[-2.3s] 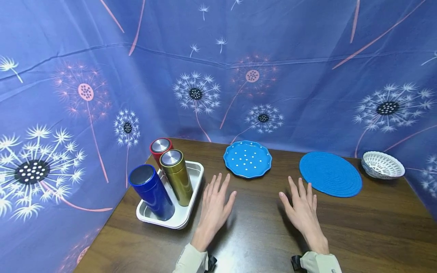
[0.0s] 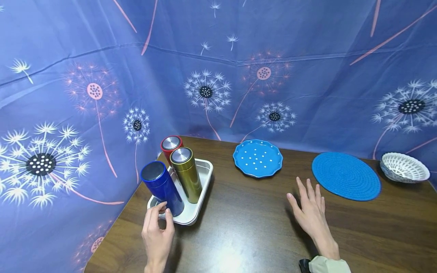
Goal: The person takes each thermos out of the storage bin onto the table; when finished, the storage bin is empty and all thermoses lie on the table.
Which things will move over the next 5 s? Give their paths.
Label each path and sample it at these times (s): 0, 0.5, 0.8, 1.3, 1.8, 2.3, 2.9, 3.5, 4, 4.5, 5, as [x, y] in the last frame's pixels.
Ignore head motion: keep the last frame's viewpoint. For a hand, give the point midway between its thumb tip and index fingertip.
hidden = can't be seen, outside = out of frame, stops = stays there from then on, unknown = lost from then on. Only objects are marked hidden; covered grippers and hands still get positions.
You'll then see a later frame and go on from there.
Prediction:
left hand: [169, 209] [153, 208] [152, 204] stops

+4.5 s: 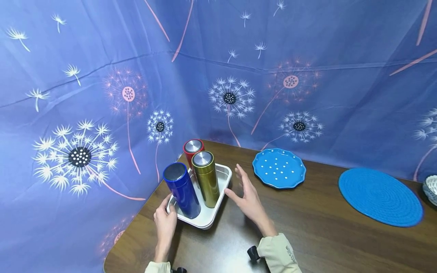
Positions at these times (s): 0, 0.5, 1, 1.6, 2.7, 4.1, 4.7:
gold thermos: [207, 180] [207, 180] [206, 180] [206, 180] [206, 170] [253, 178] [285, 186]
right hand: [236, 178] [224, 174] [212, 172] [209, 174] [208, 165] [257, 174] [291, 183]

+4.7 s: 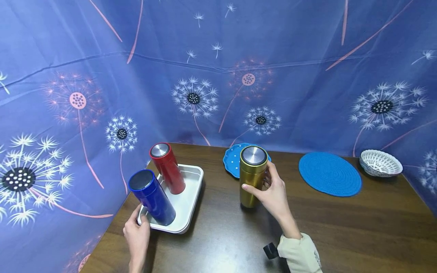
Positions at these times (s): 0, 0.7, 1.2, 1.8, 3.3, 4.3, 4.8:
gold thermos: [251, 177] [283, 182] [295, 184] [297, 186] stops
right hand: [256, 174] [289, 177] [303, 180] [305, 182] [317, 204] [298, 222] [269, 209]

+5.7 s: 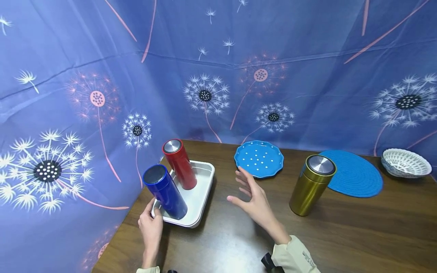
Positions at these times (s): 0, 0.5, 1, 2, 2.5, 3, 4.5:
blue thermos: [167, 193] [167, 193] [167, 193] [165, 193] [166, 193] [166, 190] [196, 178]
right hand: [237, 183] [210, 178] [190, 179] [165, 184] [163, 186] [163, 183] [196, 172]

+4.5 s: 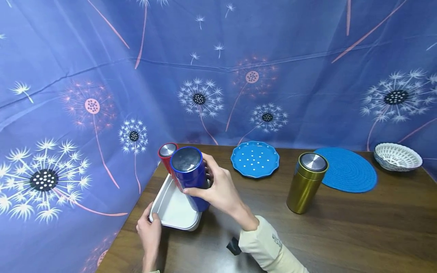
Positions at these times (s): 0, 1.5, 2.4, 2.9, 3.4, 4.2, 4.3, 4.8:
blue thermos: [193, 180] [255, 178] [261, 180] stops
right hand: [191, 174] [259, 171] [266, 173] [267, 173] [269, 172] [271, 190] [271, 194] [254, 206]

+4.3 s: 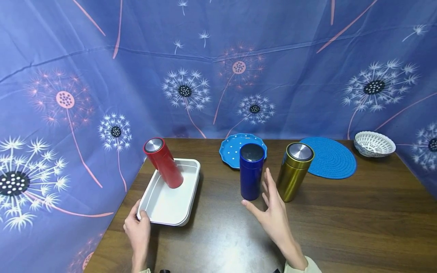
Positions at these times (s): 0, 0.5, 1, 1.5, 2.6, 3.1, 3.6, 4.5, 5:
right hand: [260, 186] [245, 198] [225, 186] [210, 169] [181, 149] [171, 149] [161, 151] [159, 150] [164, 149]

